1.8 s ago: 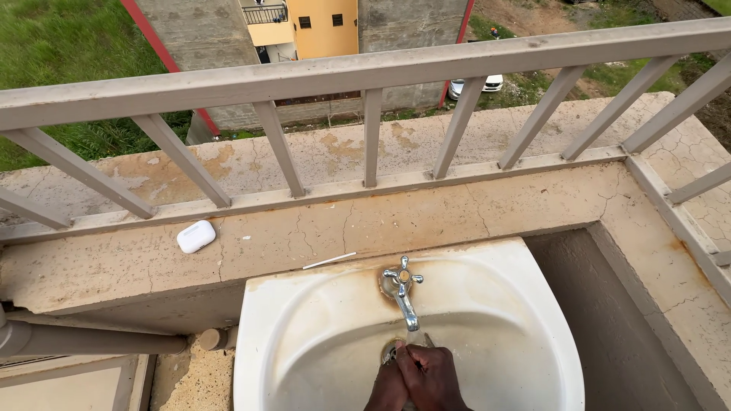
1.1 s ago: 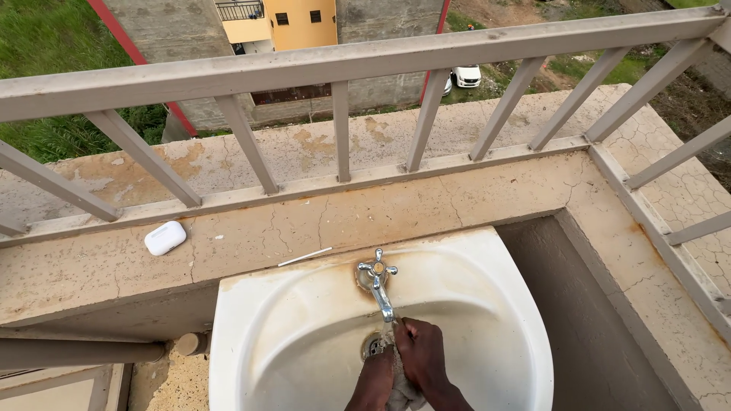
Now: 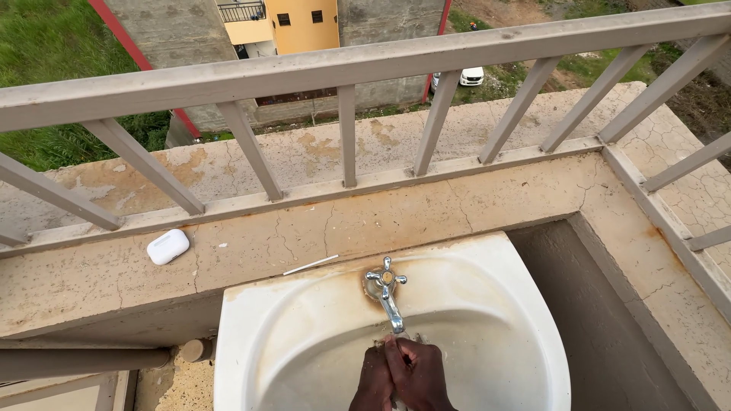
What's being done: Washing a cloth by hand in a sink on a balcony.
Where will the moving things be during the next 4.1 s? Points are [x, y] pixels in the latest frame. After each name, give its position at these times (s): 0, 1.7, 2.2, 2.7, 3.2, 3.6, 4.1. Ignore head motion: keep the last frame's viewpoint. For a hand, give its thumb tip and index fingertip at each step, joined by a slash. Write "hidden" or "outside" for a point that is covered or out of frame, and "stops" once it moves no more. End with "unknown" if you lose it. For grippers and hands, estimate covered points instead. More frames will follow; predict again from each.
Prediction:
grey-brown cloth: [409, 340] hidden [410, 386] [408, 373] [413, 393] [414, 376] [406, 363]
right hand: [388, 339]/[408, 370] [404, 343]/[420, 359] [403, 335]/[396, 354] [405, 326]/[398, 326] [402, 339]/[421, 361] [410, 322]/[422, 344] [398, 336]/[421, 344]

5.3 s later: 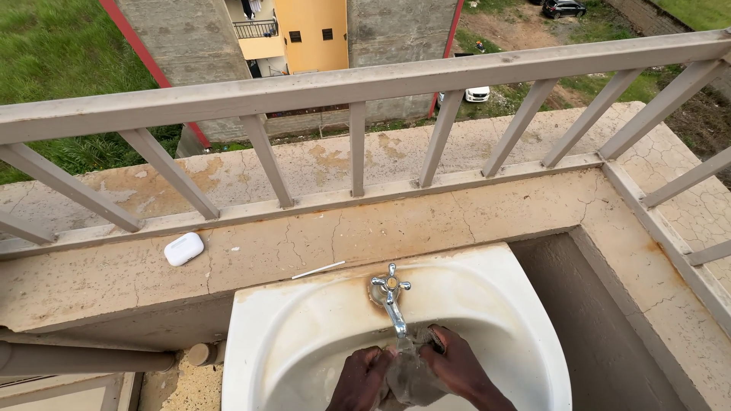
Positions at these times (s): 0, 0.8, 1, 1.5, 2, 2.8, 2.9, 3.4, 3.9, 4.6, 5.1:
grey-brown cloth: [410, 374] [408, 391] [407, 386] [405, 382] [410, 391] [407, 385] [411, 382] [406, 393] [400, 405] [410, 378] [414, 403]
right hand: [425, 352]/[417, 350] [405, 356]/[416, 366] [404, 347]/[413, 362] [409, 351]/[424, 359] [406, 336]/[408, 351] [404, 353]/[418, 370] [407, 340]/[418, 357] [390, 352]/[390, 371] [400, 352]/[415, 379] [415, 327]/[420, 350] [404, 351]/[420, 374]

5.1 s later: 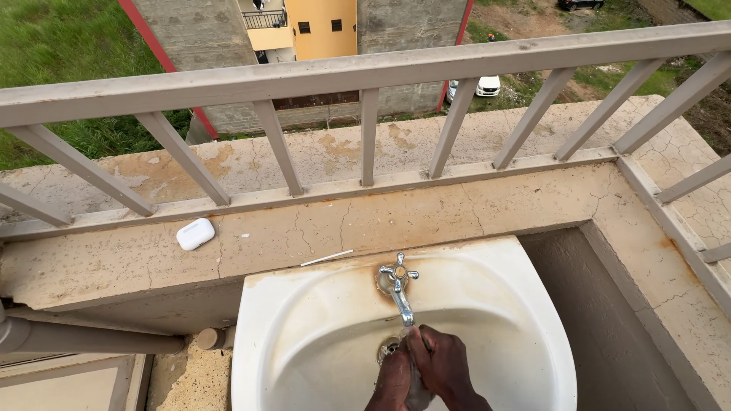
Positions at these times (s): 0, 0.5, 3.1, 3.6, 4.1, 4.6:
grey-brown cloth: [418, 384] [413, 379] [418, 346] [417, 359] [415, 378] [408, 380]
left hand: [398, 340]/[419, 350] [421, 332]/[432, 352] unknown
right hand: [410, 334]/[425, 357] [419, 320]/[434, 346] [424, 323]/[441, 345] [415, 319]/[429, 336] [409, 322]/[423, 351] [408, 326]/[426, 354]

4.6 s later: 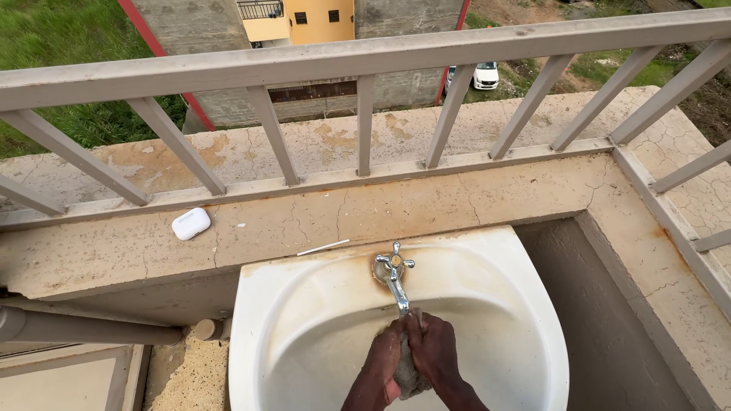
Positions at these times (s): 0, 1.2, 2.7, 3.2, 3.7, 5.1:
grey-brown cloth: [408, 368] [413, 350] [419, 354] [419, 354] [421, 358] [429, 363]
left hand: [412, 314]/[418, 329] [401, 310]/[408, 323] [420, 325]/[419, 324] [414, 313]/[418, 326] [425, 341]/[418, 318] [423, 330]/[423, 348]
right hand: [408, 316]/[425, 343] [419, 314]/[413, 311] unknown

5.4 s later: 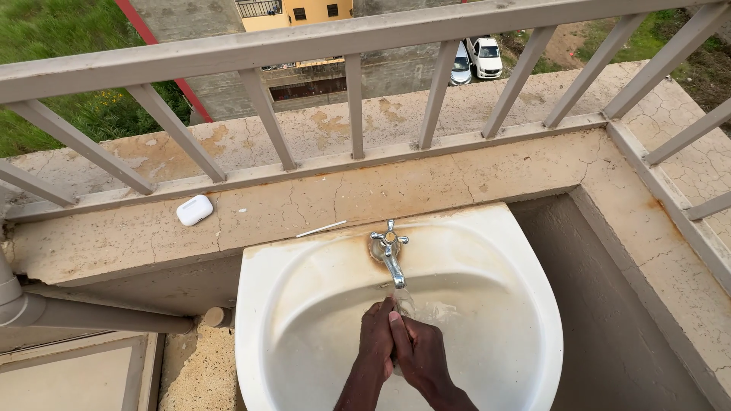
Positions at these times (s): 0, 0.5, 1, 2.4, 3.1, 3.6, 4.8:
grey-brown cloth: [415, 344] [401, 353] [411, 321] [415, 325] [403, 332] [418, 317] [403, 314]
left hand: [392, 297]/[390, 317] [389, 323]/[420, 311] [387, 292]/[389, 312] [406, 329]/[394, 327] [413, 327]/[415, 320] [408, 327]/[403, 333] [395, 329]/[382, 290]
right hand: [395, 316]/[409, 347] [390, 325]/[385, 292] [412, 292]/[417, 291] [404, 295]/[425, 302] [392, 303]/[387, 308] [433, 331]/[423, 324] [425, 334]/[423, 297]

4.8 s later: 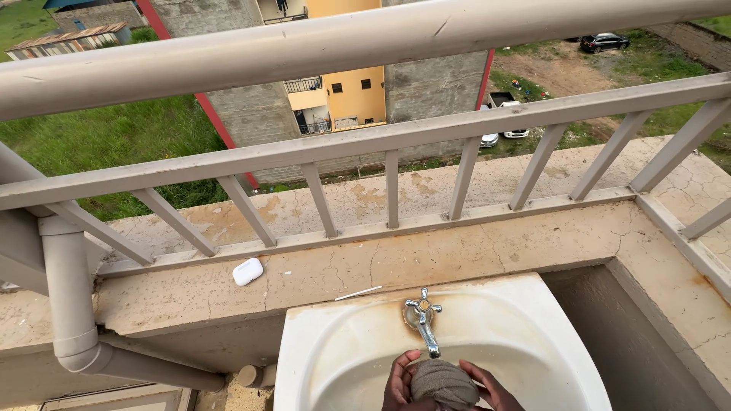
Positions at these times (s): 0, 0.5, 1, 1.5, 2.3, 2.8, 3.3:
grey-brown cloth: [442, 384] [455, 375] hidden hidden hidden hidden hidden
left hand: [434, 400]/[420, 355] [445, 398]/[443, 375] [440, 372]/[441, 366] [415, 403]/[412, 395] [461, 396]/[481, 381] [427, 351]/[431, 342] [424, 349]/[427, 334]
right hand: [466, 408]/[462, 365] outside/[459, 403] outside/[456, 408] [434, 387]/[433, 374] unknown

